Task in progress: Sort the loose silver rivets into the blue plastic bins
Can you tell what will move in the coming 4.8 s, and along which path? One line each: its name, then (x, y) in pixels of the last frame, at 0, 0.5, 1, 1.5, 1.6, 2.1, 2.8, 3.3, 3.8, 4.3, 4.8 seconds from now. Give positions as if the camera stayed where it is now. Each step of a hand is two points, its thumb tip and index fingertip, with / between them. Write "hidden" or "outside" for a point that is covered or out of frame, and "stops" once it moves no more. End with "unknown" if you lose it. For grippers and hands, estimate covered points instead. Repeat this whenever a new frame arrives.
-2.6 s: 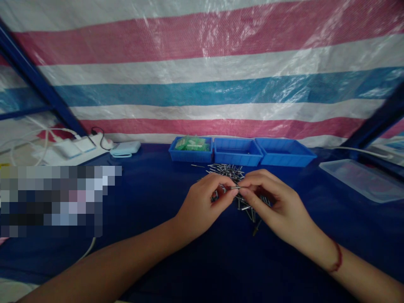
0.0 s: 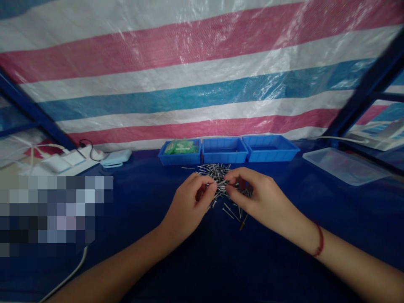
silver rivet: (211, 183) (220, 187) (216, 187) (217, 187) (220, 175) (240, 153) hidden hidden hidden hidden hidden
silver rivet: hidden hidden hidden hidden hidden hidden hidden (215, 183) (217, 183) (215, 183) (233, 147)
left hand: (215, 186)/(217, 190) (220, 192)/(220, 190) (217, 191)/(216, 190) (219, 191)/(214, 189) (219, 191)/(213, 182) (219, 203)/(226, 202) (229, 214)/(226, 213) (216, 185)/(217, 191) (217, 188)/(218, 190) (213, 187)/(212, 187) (220, 192)/(217, 177)
right hand: (228, 187)/(226, 184) (221, 189)/(224, 189) (221, 190)/(219, 187) (219, 190)/(215, 190) (225, 176)/(222, 178) (241, 155)/(240, 155) (237, 167)/(236, 173) (217, 186)/(215, 186) (219, 186)/(218, 185) (218, 187)/(215, 185) (237, 148)/(236, 147)

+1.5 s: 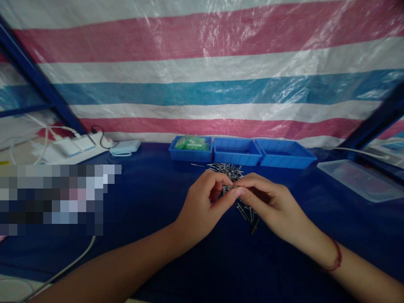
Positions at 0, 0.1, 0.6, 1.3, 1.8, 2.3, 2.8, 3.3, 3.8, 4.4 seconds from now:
silver rivet: (235, 187) (238, 174) (258, 154) hidden hidden hidden hidden hidden hidden hidden
silver rivet: hidden hidden hidden hidden (232, 183) (234, 183) (232, 182) (249, 147) hidden hidden
left hand: (237, 191)/(231, 188) (237, 191)/(229, 181) (232, 203)/(239, 203) (242, 215)/(237, 214) (232, 185)/(233, 190) (234, 188)/(234, 189) (230, 186)/(229, 186) (235, 192)/(233, 176) (244, 210)/(250, 207) (249, 204)/(246, 207)
right hand: (238, 190)/(232, 190) (244, 176)/(239, 178) (259, 156)/(256, 157) (256, 169)/(253, 174) (236, 185)/(232, 185) (238, 186)/(236, 185) (235, 187)/(232, 184) (254, 149)/(251, 148) (254, 161)/(248, 159) (253, 168)/(244, 164)

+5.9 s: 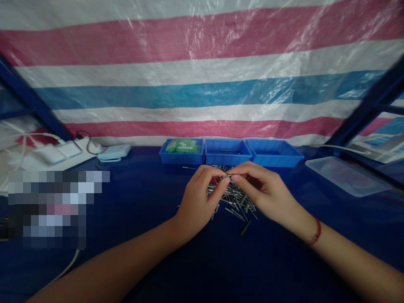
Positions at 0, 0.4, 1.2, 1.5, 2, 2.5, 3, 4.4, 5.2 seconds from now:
silver rivet: (227, 176) (236, 143) hidden hidden hidden hidden hidden hidden hidden
silver rivet: hidden hidden hidden (241, 178) (241, 184) (239, 184) (246, 141) hidden hidden
silver rivet: hidden hidden hidden hidden hidden hidden hidden (225, 176) (233, 185)
left hand: (226, 181)/(227, 180) (228, 184)/(227, 179) (261, 205)/(258, 204) (239, 179)/(240, 178) (240, 186)/(244, 190) (238, 190)/(238, 186) (234, 185)/(235, 179) (227, 178)/(228, 179) (229, 191)/(231, 192)
right hand: (232, 179)/(226, 178) (238, 149)/(236, 149) (256, 169)/(249, 165) (247, 177)/(240, 177) (246, 186)/(237, 184) (246, 186)/(236, 181) (247, 147)/(241, 147) (245, 175)/(239, 173) (237, 188)/(231, 186)

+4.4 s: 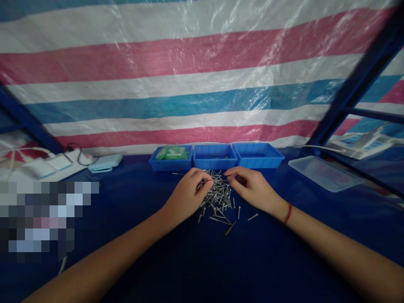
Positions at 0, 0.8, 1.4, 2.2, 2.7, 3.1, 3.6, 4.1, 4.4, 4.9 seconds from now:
silver rivet: (210, 180) (214, 188) (210, 188) hidden hidden hidden hidden hidden hidden hidden
silver rivet: hidden hidden hidden hidden hidden hidden (212, 188) (213, 189) (213, 188) (220, 153)
left hand: (211, 182)/(212, 183) (211, 194)/(213, 194) (210, 192)/(212, 190) (227, 236)/(220, 229) (220, 222)/(216, 224) (219, 220)/(214, 222) (210, 189)/(212, 195) (216, 194)/(217, 196) (211, 192)/(210, 193) (216, 202)/(220, 200)
right hand: (228, 178)/(223, 177) (217, 190)/(212, 190) (215, 192)/(211, 192) (224, 176)/(219, 177) (222, 184)/(216, 188) (220, 188)/(215, 194) (214, 191)/(213, 192) (215, 191)/(213, 189) (216, 190)/(212, 189) (223, 153)/(224, 153)

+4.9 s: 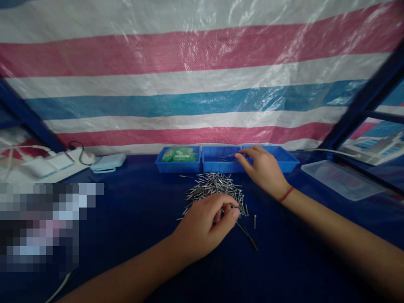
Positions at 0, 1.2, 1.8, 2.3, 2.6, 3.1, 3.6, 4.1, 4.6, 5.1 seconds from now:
silver rivet: hidden (231, 191) (235, 195) (236, 194) (236, 168) hidden hidden hidden hidden hidden
left hand: (235, 212)/(238, 209) (231, 192)/(234, 194) (233, 199)/(235, 197) (230, 198)/(232, 196) (223, 189)/(220, 172) (228, 207)/(236, 206) (234, 211)/(233, 203) (234, 208)/(230, 204) (228, 190)/(228, 192) (233, 197)/(235, 197)
right hand: (238, 156)/(237, 156) (246, 194)/(239, 189) (239, 197)/(234, 193) (239, 199)/(235, 198) (242, 172)/(238, 174) (237, 177)/(236, 168) (240, 182)/(237, 174) (237, 188)/(232, 181) (237, 190)/(233, 190) (236, 195)/(235, 197)

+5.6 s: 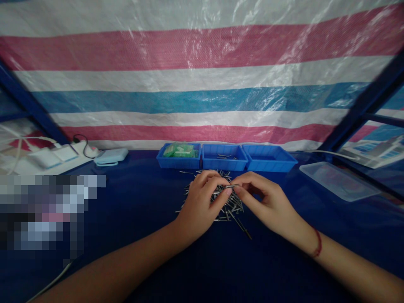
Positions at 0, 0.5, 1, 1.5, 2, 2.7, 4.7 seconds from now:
silver rivet: (232, 185) (233, 158) hidden hidden hidden hidden hidden
left hand: (228, 190)/(230, 187) (223, 186)/(220, 173) (243, 201)/(245, 199) (256, 200)/(247, 199) (230, 191)/(230, 196) (232, 195)/(235, 196) (208, 257)/(218, 245)
right hand: (235, 189)/(230, 188) (239, 163)/(232, 163) (245, 171)/(241, 169) (258, 168)/(251, 170) (238, 193)/(235, 195) (238, 194)/(230, 190) (243, 178)/(239, 173)

